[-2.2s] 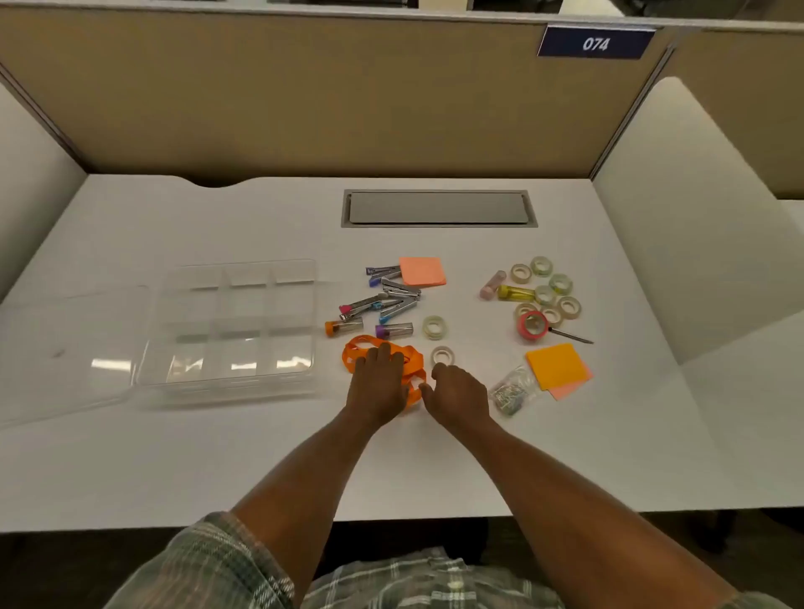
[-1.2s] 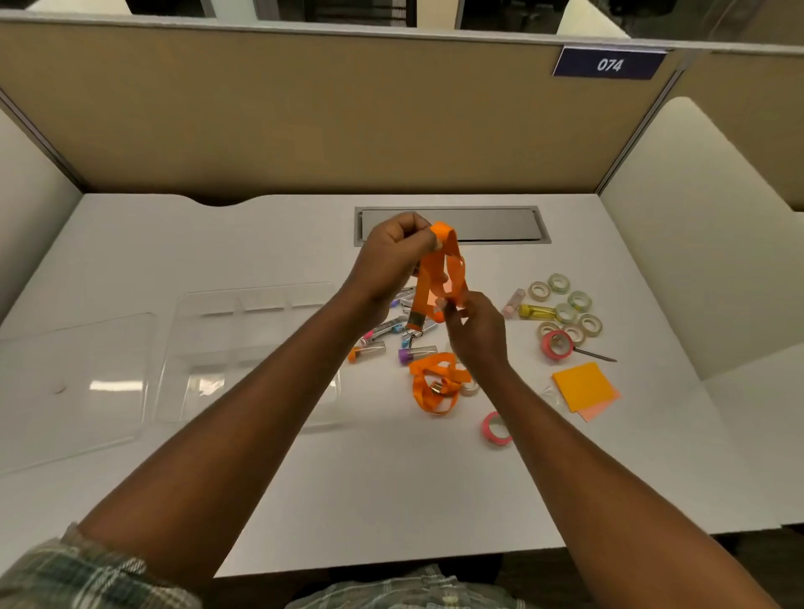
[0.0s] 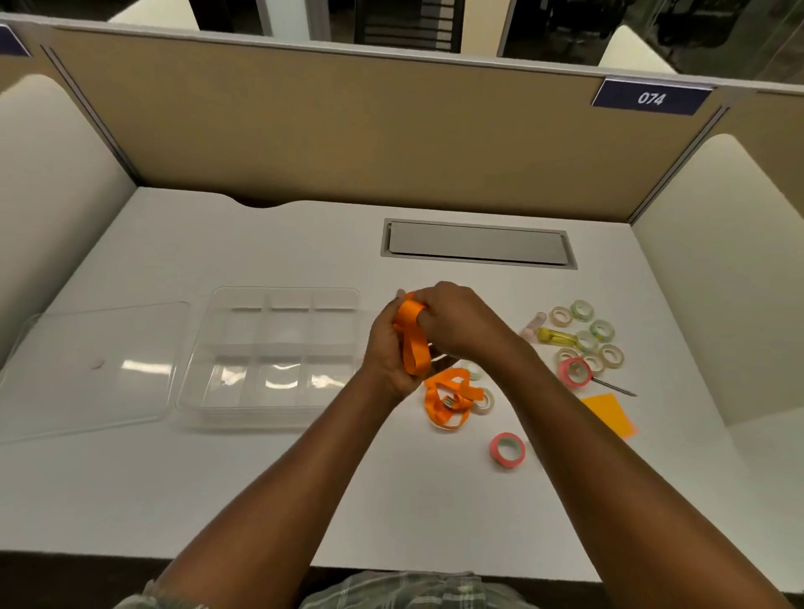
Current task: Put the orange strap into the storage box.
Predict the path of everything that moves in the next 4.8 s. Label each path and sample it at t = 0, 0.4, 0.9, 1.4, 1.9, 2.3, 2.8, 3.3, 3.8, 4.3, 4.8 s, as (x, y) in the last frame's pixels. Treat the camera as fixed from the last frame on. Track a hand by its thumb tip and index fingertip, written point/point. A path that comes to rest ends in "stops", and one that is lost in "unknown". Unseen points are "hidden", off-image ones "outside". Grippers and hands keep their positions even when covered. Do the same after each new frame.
orange strap: (413, 334) (410, 358) (393, 378) (330, 313) (296, 344) (313, 360) (320, 384) (315, 365) (320, 366) (329, 373) (305, 370)
orange strap: (451, 397) (451, 397) (447, 393) (406, 332) (328, 324) (330, 356) (328, 376) (330, 369) (335, 377) (335, 384) hidden
left hand: (403, 296)/(437, 306) (418, 342)/(423, 345) (406, 361)/(401, 372) (324, 303)/(344, 301) (281, 308)/(290, 315) (314, 342)/(319, 346) (316, 357)/(314, 352) (327, 425)/(332, 361) (343, 428)/(345, 356) (344, 418)/(322, 362) (378, 393)/(360, 359)
right hand: (414, 308)/(408, 306) (456, 357)/(453, 349) (447, 417)/(433, 403) (409, 323)/(404, 321) (327, 320)/(325, 321) (325, 352)/(329, 357) (339, 361)/(344, 352) (311, 408)/(326, 362) (318, 401)/(329, 367) (329, 399)/(347, 361) (399, 389)/(409, 359)

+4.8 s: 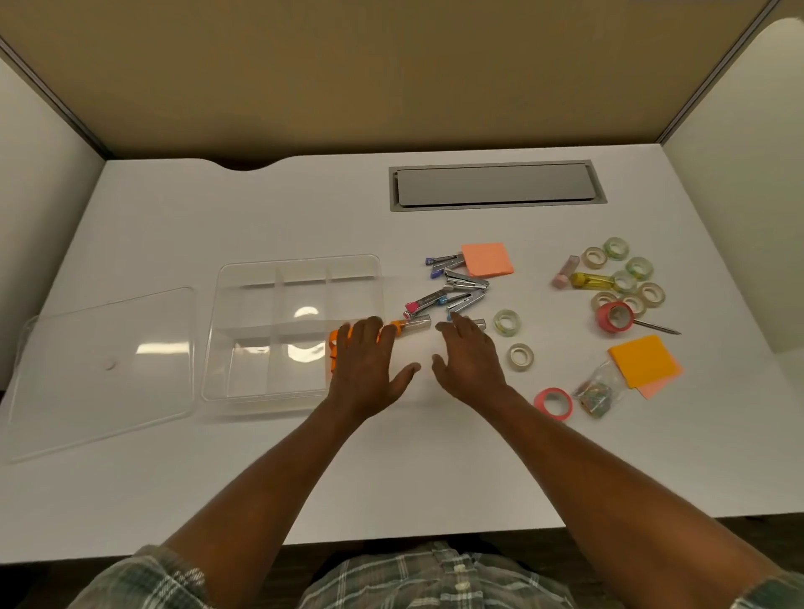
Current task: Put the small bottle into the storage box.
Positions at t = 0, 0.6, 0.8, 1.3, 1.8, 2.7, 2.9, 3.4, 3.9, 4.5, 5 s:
orange strap: (334, 348) (353, 352) stops
small bottle with orange cap: (411, 325) (414, 322) (423, 329) (441, 344) (349, 313) hidden hidden hidden (290, 365) stops
small bottle with purple cap: (475, 324) (467, 349) (464, 358) (484, 339) (382, 318) (311, 346) (312, 364) (316, 348) stops
left hand: (418, 365)/(392, 330) (435, 355)/(420, 327) (424, 360)/(426, 334) (443, 346)/(439, 331) (343, 305)/(352, 312) (300, 354)/(302, 337) (297, 352)/(306, 346) (302, 343)/(304, 335) (395, 296)/(386, 299) (544, 312)/(529, 305) (580, 311)/(574, 283)
right hand: (435, 356)/(442, 323) (478, 358)/(461, 330) (481, 359)/(468, 346) (480, 345)/(485, 323) (375, 320)/(379, 303) (302, 347)/(306, 338) (298, 345)/(296, 348) (309, 314)/(308, 325) (398, 293)/(397, 301) (563, 313)/(563, 320) (603, 303)/(598, 287)

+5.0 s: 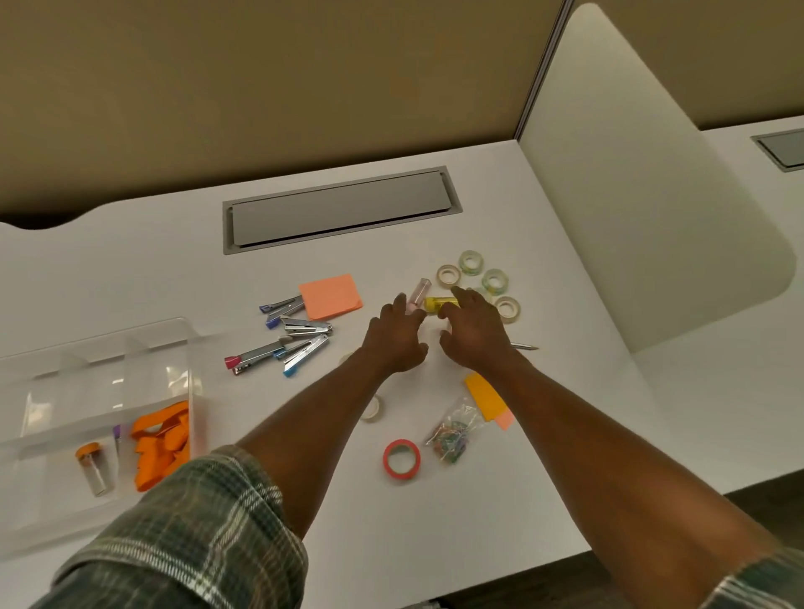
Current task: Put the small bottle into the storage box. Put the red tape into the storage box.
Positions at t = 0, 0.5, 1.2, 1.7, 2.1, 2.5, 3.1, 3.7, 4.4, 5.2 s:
small pink bottle: (417, 295) (415, 295) (293, 344) (124, 423) (85, 448) (89, 458) (96, 474) stops
small yellow bottle: (441, 304) (434, 301) (327, 327) (170, 405) (120, 434) (109, 465) stops
red tape roll: (402, 460) (402, 460) (402, 460) (402, 460) (402, 460) (402, 460) (402, 460) (402, 460) (404, 455) (364, 423)
red tape roll: (465, 349) (465, 349) (465, 349) (465, 349) (465, 349) (465, 349) (465, 349) (465, 349) (465, 349) (416, 356)
left hand: (424, 345)/(421, 312) (419, 330)/(417, 313) (288, 331)/(287, 329) (92, 419)/(104, 408) (79, 466)/(68, 453) (85, 451)/(75, 437) (213, 402)/(208, 391) (348, 414)/(341, 406) (394, 445)/(392, 442) (352, 420)/(344, 420)
right hand: (447, 333)/(444, 313) (446, 327)/(433, 310) (321, 338)/(319, 302) (133, 421)/(136, 389) (74, 466)/(90, 423) (85, 458)/(106, 415) (212, 426)/(228, 402) (394, 415)/(392, 407) (430, 411)/(430, 405) (402, 372)/(410, 351)

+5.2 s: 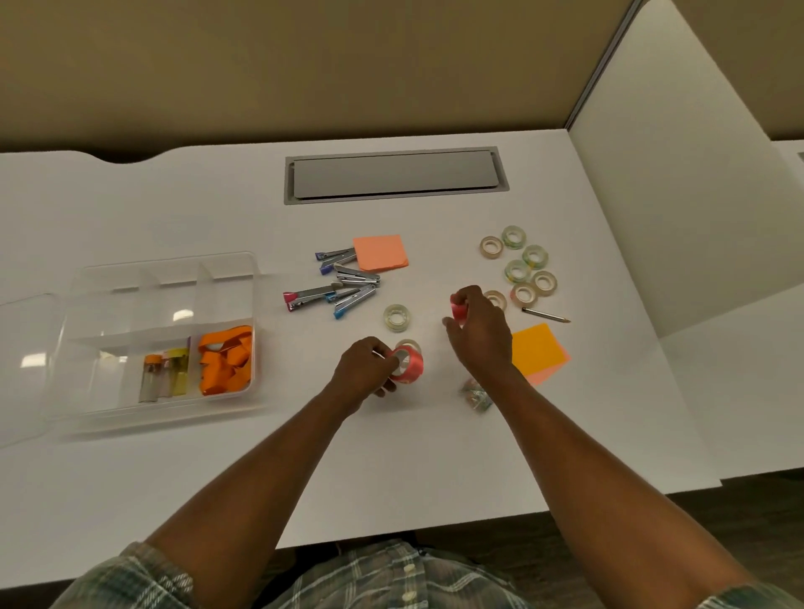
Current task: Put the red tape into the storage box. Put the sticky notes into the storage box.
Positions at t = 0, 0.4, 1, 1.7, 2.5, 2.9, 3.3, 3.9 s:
red tape roll: (406, 364) (342, 347) (191, 304) (207, 306) (224, 308) stops
red tape roll: (460, 309) (360, 314) (230, 297) (238, 297) stops
left hand: (397, 358)/(389, 358) (333, 345)/(326, 340) (202, 314)/(189, 312) (217, 301)/(212, 292) (327, 324)/(324, 326) (406, 350)/(401, 350) (458, 361)/(451, 361) (493, 358)/(484, 357)
right hand: (447, 320)/(457, 302) (361, 317)/(367, 304) (207, 302)/(224, 301) (231, 294)/(240, 289) (358, 339)/(359, 343) (451, 350)/(450, 353) (514, 356)/(518, 353) (535, 351)/(563, 348)

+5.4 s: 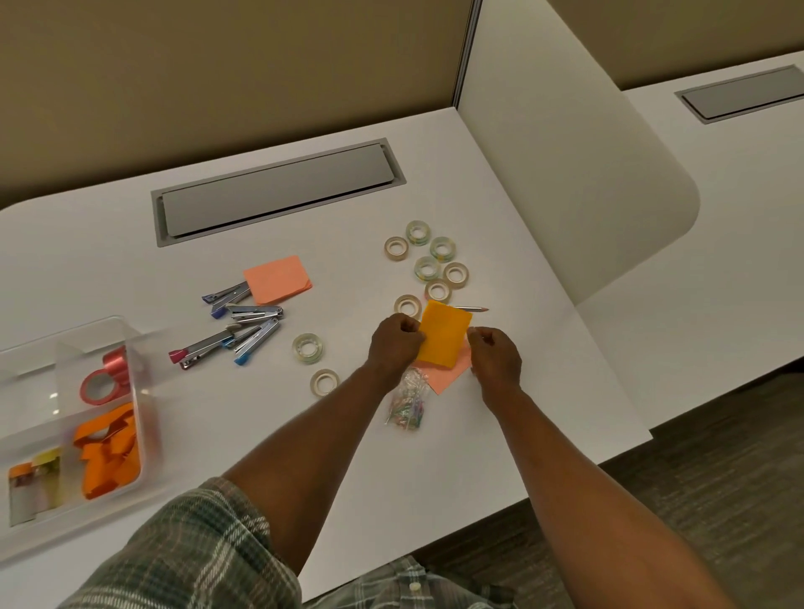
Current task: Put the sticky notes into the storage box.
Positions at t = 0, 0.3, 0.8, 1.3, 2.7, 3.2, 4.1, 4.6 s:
yellow-orange sticky note pad: (443, 334) (425, 322) (391, 330) (388, 327) (248, 406) (235, 391) (209, 390) (182, 353)
pink sticky note pad: (446, 370) (446, 370) (436, 359) (435, 329) (216, 406) (192, 374) hidden hidden
pink sticky note pad: (278, 280) (278, 280) (278, 280) (278, 280) (278, 280) (278, 280) (245, 265) (249, 338)
left hand: (419, 337)/(419, 332) (403, 323)/(396, 307) (368, 331)/(366, 317) (359, 332)/(364, 320) (213, 417)/(219, 402) (212, 399)/(215, 409) (176, 395)/(175, 389) (145, 375)/(151, 374)
right hand: (473, 330)/(472, 334) (459, 320)/(460, 323) (434, 361)/(478, 341) (449, 323)/(450, 316) (267, 395)/(246, 392) (254, 348)/(252, 333) (243, 281)/(246, 266) (242, 348)/(245, 321)

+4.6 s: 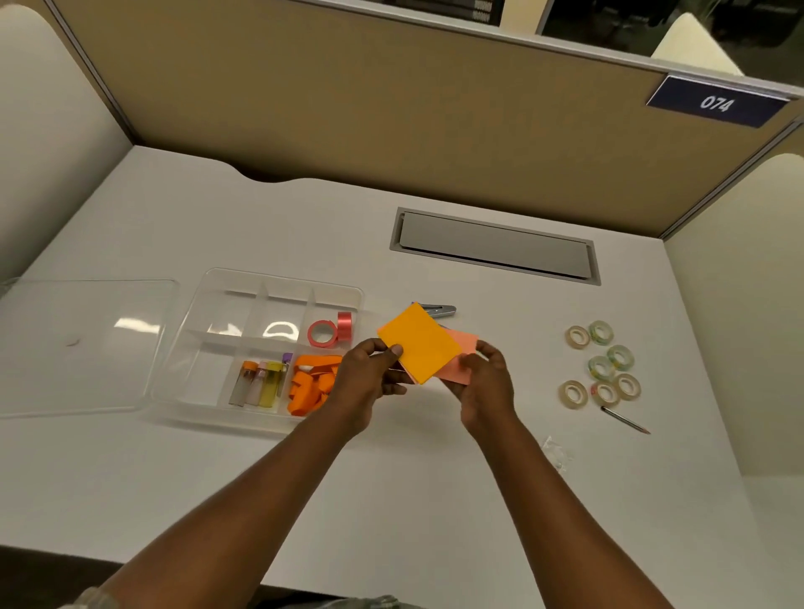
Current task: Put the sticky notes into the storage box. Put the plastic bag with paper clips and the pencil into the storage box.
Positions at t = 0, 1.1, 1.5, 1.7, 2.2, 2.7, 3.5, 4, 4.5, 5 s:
yellow-orange sticky note pad: (418, 343) (421, 410) (419, 433) (410, 403) hidden hidden (293, 317) hidden hidden hidden
pink sticky note pad: hidden (423, 389) (419, 416) hidden hidden hidden hidden hidden hidden hidden
pink sticky note pad: (460, 355) (423, 386) (420, 412) (410, 378) (349, 347) (297, 320) (287, 322) (279, 319) stops
left hand: (397, 347)/(398, 348) (398, 404)/(397, 397) (402, 429)/(399, 424) (398, 405)/(391, 395) (303, 352)/(302, 326) (250, 323)/(255, 313) (257, 311)/(251, 303) (324, 313)/(316, 311) (429, 359)/(420, 355) (513, 410)/(501, 407)
right hand: (462, 361)/(470, 342) (445, 427)/(445, 416) (439, 438)/(440, 426) (418, 401)/(425, 397) (367, 350)/(355, 337) (312, 317)/(317, 301) (297, 306)/(301, 304) (347, 323)/(347, 324) (455, 376)/(451, 381) (549, 429)/(565, 426)

